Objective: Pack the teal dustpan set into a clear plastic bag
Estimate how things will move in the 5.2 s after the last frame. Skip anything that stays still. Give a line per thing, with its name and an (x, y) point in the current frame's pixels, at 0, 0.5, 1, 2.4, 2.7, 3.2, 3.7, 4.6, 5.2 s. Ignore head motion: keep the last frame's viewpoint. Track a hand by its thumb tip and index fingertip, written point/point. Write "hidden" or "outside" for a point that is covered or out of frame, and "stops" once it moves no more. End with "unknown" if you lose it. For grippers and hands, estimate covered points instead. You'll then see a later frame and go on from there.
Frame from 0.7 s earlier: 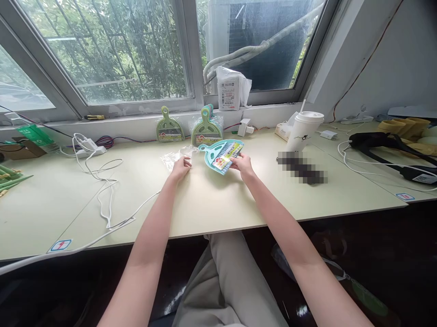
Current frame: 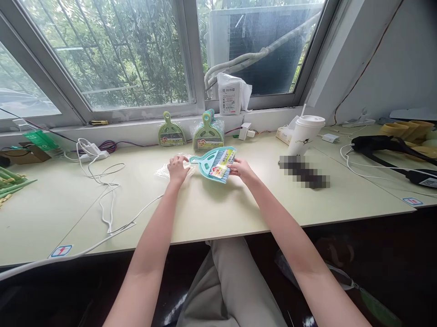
teal dustpan and brush set: (216, 164) (215, 167) (216, 162) (218, 145) (218, 147) (216, 149) (216, 147) (214, 145) (217, 149)
clear plastic bag: (169, 169) (173, 166) (183, 156) (197, 132) (198, 134) (199, 134) (198, 132) (199, 135) (206, 141)
left hand: (190, 169)/(190, 163) (183, 166)/(188, 165) (189, 161)/(195, 157) (204, 153)/(201, 142) (196, 153)/(187, 138) (206, 156)/(207, 149) (206, 155)/(208, 147) (207, 155)/(208, 151) (211, 158)/(213, 153)
right hand: (227, 166)/(227, 161) (225, 170)/(224, 164) (225, 165)/(226, 161) (226, 157)/(231, 155) (226, 157)/(232, 155) (223, 157)/(231, 155) (222, 157)/(230, 153) (225, 157)/(220, 157) (220, 165)/(220, 163)

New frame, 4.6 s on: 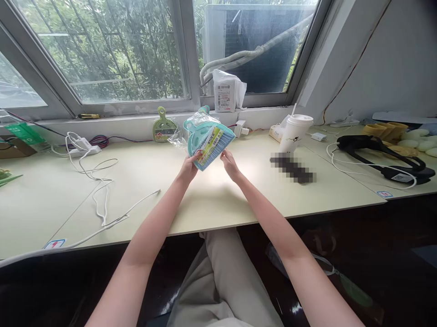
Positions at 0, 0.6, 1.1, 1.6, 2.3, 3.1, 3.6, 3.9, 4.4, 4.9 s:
teal dustpan and brush set: (208, 142) (212, 145) (219, 150) (220, 150) (213, 150) (215, 146) (218, 142) (218, 141) (216, 142) (220, 141)
clear plastic bag: (193, 131) (199, 137) (205, 140) (206, 140) (200, 141) (198, 138) (200, 133) (201, 133) (203, 134) (208, 131)
left hand: (201, 151)/(202, 147) (205, 154)/(207, 150) (210, 158)/(211, 155) (212, 160)/(213, 157) (207, 159)/(206, 155) (212, 158)/(213, 153) (206, 150)/(213, 151) (209, 152)/(216, 153) (212, 155)/(211, 151) (211, 158)/(209, 148)
right hand: (219, 154)/(214, 153) (214, 161)/(214, 159) unknown

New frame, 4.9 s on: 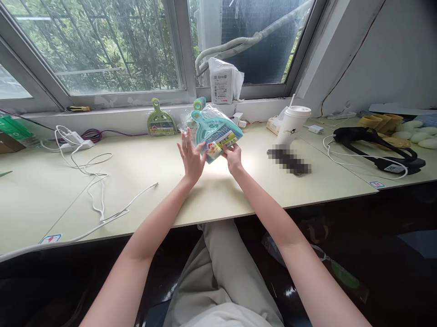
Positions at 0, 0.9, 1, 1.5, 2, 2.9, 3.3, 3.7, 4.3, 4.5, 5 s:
teal dustpan and brush set: (216, 134) (211, 136) (212, 136) (213, 136) (211, 136) (199, 148) (198, 149) (202, 143) (214, 132) (221, 131) (220, 131)
clear plastic bag: (204, 124) (204, 125) (202, 125) (204, 126) (203, 128) (193, 139) (192, 139) (195, 135) (204, 127) (211, 130) (212, 129)
left hand: (207, 151)/(205, 141) (200, 153)/(210, 143) (203, 153)/(212, 147) (209, 155)/(215, 151) (208, 155)/(217, 149) (208, 148)/(207, 138) (208, 149)/(207, 137) (210, 153)/(217, 142) (205, 140)/(204, 137) (216, 148)/(217, 145) (221, 155)/(216, 144)
right hand: (221, 144)/(225, 142) (218, 146)/(222, 144) (219, 146)/(223, 143) (221, 145)/(225, 143) (219, 144)/(223, 143) (208, 152)/(209, 146) (208, 153)/(209, 146) (210, 149)/(214, 144) (221, 142)/(226, 140) (226, 142)/(230, 139) (225, 143)/(228, 139)

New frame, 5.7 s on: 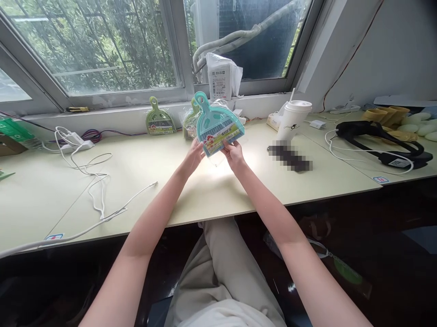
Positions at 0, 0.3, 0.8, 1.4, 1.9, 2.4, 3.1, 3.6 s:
teal dustpan and brush set: (217, 126) (212, 128) (213, 130) (211, 132) (210, 133) (206, 134) (198, 140) (204, 142)
clear plastic bag: (212, 128) (208, 128) (209, 131) (206, 133) (208, 135) (204, 136) (197, 142) (203, 143)
left hand: (207, 144)/(210, 135) (208, 145)/(215, 140) (210, 146)/(209, 141) (208, 145)/(204, 141) (208, 147)/(203, 141) (204, 147)/(200, 141) (191, 149)/(193, 145) (197, 152)/(201, 151)
right hand: (222, 140)/(225, 136) (219, 142)/(223, 139) (219, 143)/(222, 138) (218, 142)/(221, 139) (220, 143)/(220, 141) (221, 143)/(218, 144) (223, 147)/(218, 143) (225, 142)/(223, 144)

